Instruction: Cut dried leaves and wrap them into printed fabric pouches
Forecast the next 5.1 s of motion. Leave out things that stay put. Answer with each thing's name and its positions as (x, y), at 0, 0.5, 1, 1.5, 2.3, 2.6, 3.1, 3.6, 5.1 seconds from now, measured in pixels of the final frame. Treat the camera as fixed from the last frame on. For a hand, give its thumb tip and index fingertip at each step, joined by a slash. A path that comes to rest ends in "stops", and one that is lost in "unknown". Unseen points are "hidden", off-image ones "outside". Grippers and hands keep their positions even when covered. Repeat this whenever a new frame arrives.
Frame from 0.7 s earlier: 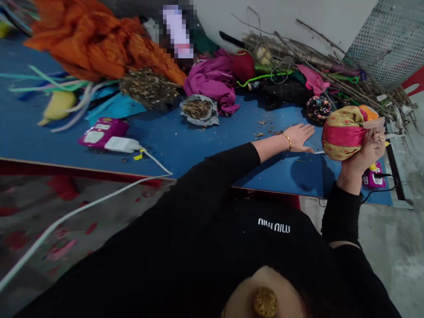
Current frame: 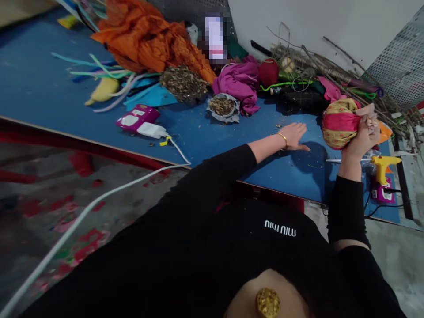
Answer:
gold and pink printed fabric pouch: (342, 123) (337, 129) (332, 131) (337, 129) (333, 130) (327, 132) stops
small heap of dried leaf bits: (278, 127) (282, 133) (285, 139) (294, 134) (287, 137) (287, 137) (289, 137) hidden (291, 141)
left hand: (308, 152)/(306, 130) (296, 135)/(295, 123) (292, 140)/(282, 125) (305, 137)/(303, 138) (308, 167)/(307, 165) (319, 208)/(318, 213) (294, 152)/(288, 123) (299, 140)/(302, 130) (290, 128)/(291, 129)
right hand: (362, 119)/(365, 129) (357, 124)/(358, 134) (352, 123)/(352, 135) (357, 123)/(357, 134) (352, 122)/(353, 132) (342, 122)/(342, 130) (338, 123)/(338, 129) (339, 124)/(339, 131) (343, 123)/(342, 130)

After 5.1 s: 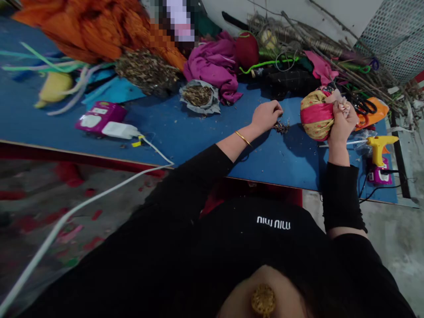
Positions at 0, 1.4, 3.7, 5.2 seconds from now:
gold and pink printed fabric pouch: (318, 115) (291, 137) (310, 121) (299, 135)
left hand: (279, 113)/(280, 115) (273, 117)/(271, 124) unknown
right hand: (335, 102)/(335, 109) (291, 132)/(293, 120) (320, 113)/(325, 107) (298, 124)/(299, 117)

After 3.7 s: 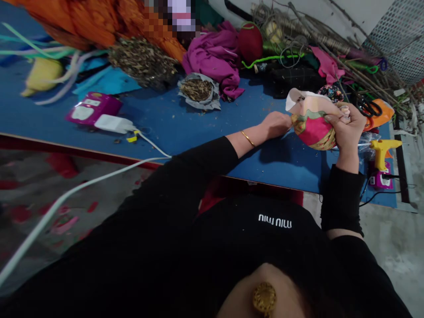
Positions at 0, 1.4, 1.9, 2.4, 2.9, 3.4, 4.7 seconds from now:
gold and pink printed fabric pouch: (314, 122) (302, 136) (300, 136) (298, 137) (298, 138) (296, 133) (294, 136)
small heap of dried leaf bits: hidden hidden hidden (295, 116) (287, 123) stops
right hand: (325, 114)/(330, 109) (301, 125)/(303, 118) (301, 126)/(303, 114) (301, 127)/(302, 114) (301, 126)/(302, 115) (300, 126)/(302, 115) (299, 124)/(299, 120)

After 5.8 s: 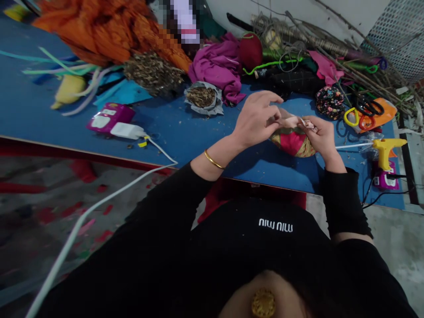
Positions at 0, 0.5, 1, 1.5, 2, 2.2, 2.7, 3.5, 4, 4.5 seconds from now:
gold and pink printed fabric pouch: (293, 138) (294, 139) (291, 139) (285, 131) (275, 124) (277, 120) (276, 122) (280, 124) (286, 120) (283, 122)
left hand: (282, 125)/(277, 125) (289, 121)/(291, 123) (280, 126)/(278, 121) (277, 110)/(281, 113) (268, 94)/(276, 87) (272, 95)/(279, 94) (274, 99)/(286, 97) (275, 93)/(283, 100) (281, 98)/(284, 101) (291, 108)/(283, 107)
right hand: (298, 125)/(296, 125) (298, 123)/(296, 116) (294, 124)/(296, 129) (279, 119)/(283, 101) (279, 110)/(276, 107) (280, 101)/(280, 107) (278, 99)/(278, 111) (293, 84)/(294, 107) (305, 83)/(298, 105) unknown

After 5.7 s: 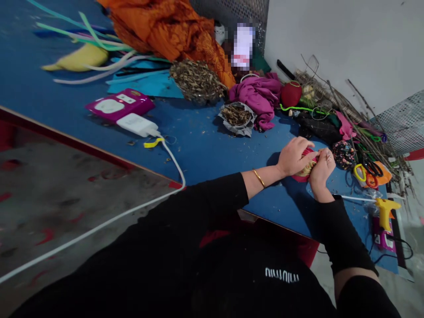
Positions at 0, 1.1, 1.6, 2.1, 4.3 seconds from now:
gold and pink printed fabric pouch: (305, 165) (303, 168) (302, 168) (298, 173) (302, 167)
left hand: (314, 150)/(313, 149) (312, 148)/(309, 155) (312, 139)/(312, 154) unknown
right hand: (329, 146)/(318, 157) (323, 156)/(313, 167) (315, 159)/(308, 168) (302, 170)/(298, 172) (304, 158)/(308, 150)

